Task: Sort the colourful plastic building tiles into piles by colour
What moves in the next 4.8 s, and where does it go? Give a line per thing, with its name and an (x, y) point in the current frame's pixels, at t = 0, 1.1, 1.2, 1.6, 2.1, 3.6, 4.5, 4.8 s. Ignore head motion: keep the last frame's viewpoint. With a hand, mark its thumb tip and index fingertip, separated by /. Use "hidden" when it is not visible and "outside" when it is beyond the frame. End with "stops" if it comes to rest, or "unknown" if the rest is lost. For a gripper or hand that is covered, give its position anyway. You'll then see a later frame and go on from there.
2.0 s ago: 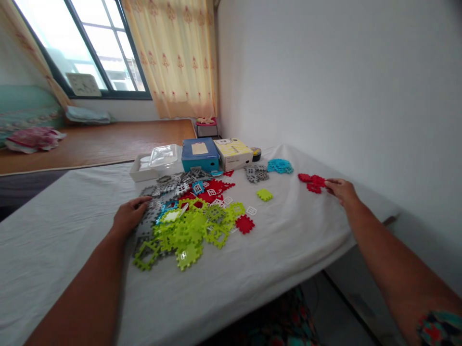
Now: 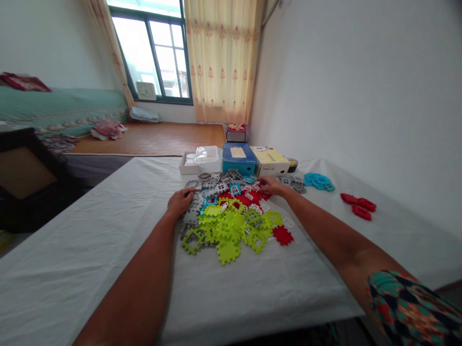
small red tile: (262, 182) (381, 210) (381, 213) hidden hidden hidden hidden hidden
red triangular tile: (265, 195) (265, 195) (265, 195) (265, 195) (265, 195) (383, 215) hidden hidden
red square toothed tile: (283, 235) (283, 235) (283, 235) (283, 235) (283, 235) (283, 235) (303, 203) hidden
right hand: (261, 190)/(256, 183) (379, 205)/(382, 204) (375, 207)/(377, 208) (364, 211)/(372, 213) (285, 197)/(285, 192) (382, 205)/(387, 202) (308, 205)/(302, 205) unknown

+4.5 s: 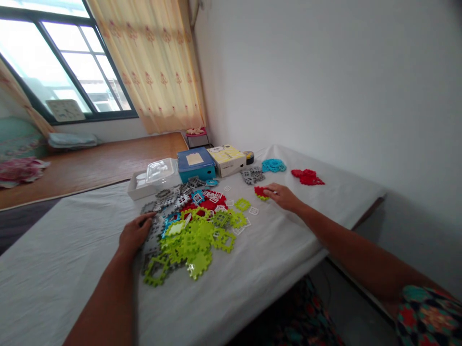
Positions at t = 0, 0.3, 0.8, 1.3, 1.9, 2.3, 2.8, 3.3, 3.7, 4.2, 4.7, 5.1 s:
red toothed tile: hidden hidden (221, 199) (221, 199) (221, 201) (221, 197) (259, 177) (321, 180) (318, 180) hidden hidden hidden
solid green square tile: (263, 197) (263, 197) (263, 197) (263, 197) (263, 197) (263, 197) (263, 197) (263, 197) (263, 197) (272, 188) stops
green tile with round opening: (243, 205) (243, 205) (243, 205) (243, 205) (243, 205) (243, 205) (243, 205) (243, 205) (243, 205) (243, 205) (239, 202) (270, 174)

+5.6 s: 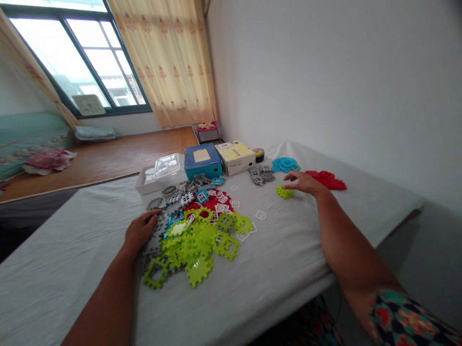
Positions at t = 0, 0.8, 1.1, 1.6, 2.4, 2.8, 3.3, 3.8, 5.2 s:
green lattice tile: (225, 222) (225, 222) (225, 222) (236, 217) (298, 179) (295, 189) stops
grey square tile: hidden hidden hidden hidden (233, 216) (233, 216) (233, 216) (247, 186) hidden
small green toothed tile: hidden hidden hidden hidden (246, 212) (246, 212) (246, 212) (246, 212) (253, 196)

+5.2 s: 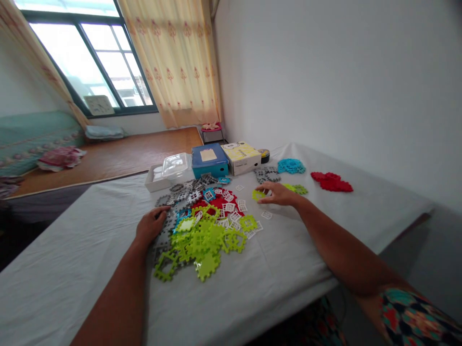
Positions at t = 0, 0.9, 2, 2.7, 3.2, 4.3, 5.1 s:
small green toothed tile: (258, 195) (284, 189) (284, 189) (284, 189) hidden hidden hidden
green cut-out tile: (248, 223) (248, 223) (291, 199) (290, 200) (290, 200) hidden hidden
green toothed tile: hidden hidden hidden (220, 237) (251, 200) (304, 201) (304, 201)
right hand: (259, 204)/(256, 193) (280, 208)/(278, 203) (291, 205)/(288, 198) (217, 250)/(211, 229) (252, 209)/(250, 195) (235, 246)/(226, 232) (227, 205)/(227, 202)

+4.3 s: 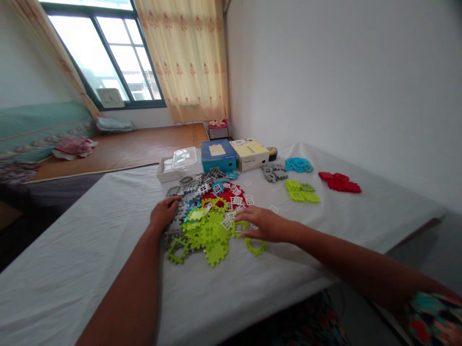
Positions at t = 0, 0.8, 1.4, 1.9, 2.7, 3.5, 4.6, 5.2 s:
green tile with large opening: (256, 244) (256, 244) (256, 244) (256, 244) (256, 242) (303, 185) hidden hidden
green frame tile: hidden (235, 201) (314, 177) (309, 188) (309, 189) hidden hidden hidden
green tile with square opening: (240, 229) (240, 229) (240, 229) (240, 229) (240, 229) (240, 229) (264, 201) (300, 189)
right hand: (243, 236)/(235, 223) (237, 196)/(236, 194) (307, 179)/(308, 172) (311, 180)/(311, 182) (264, 256)/(250, 245) (300, 180)/(298, 175) (265, 209)/(261, 198) (275, 207)/(268, 197)

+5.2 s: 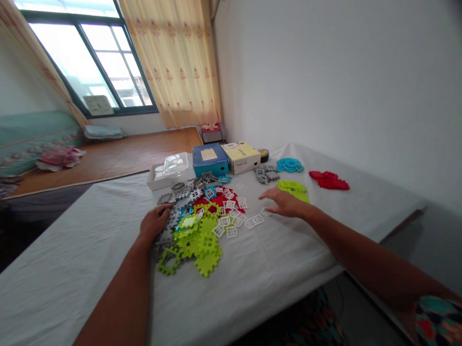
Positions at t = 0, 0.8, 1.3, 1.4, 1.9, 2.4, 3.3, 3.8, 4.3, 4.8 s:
white window piece: (266, 212) (266, 212) (266, 212) (266, 212) (266, 212) (266, 211) (250, 202) (249, 204) hidden hidden
right hand: (268, 210)/(261, 200) (252, 197)/(248, 194) (278, 196)/(275, 195) (281, 196)/(277, 195) (280, 190)/(279, 186) (268, 214)/(261, 209) (252, 202)/(249, 201) (252, 201)/(247, 199) (242, 219)/(235, 212) (249, 198)/(247, 198)

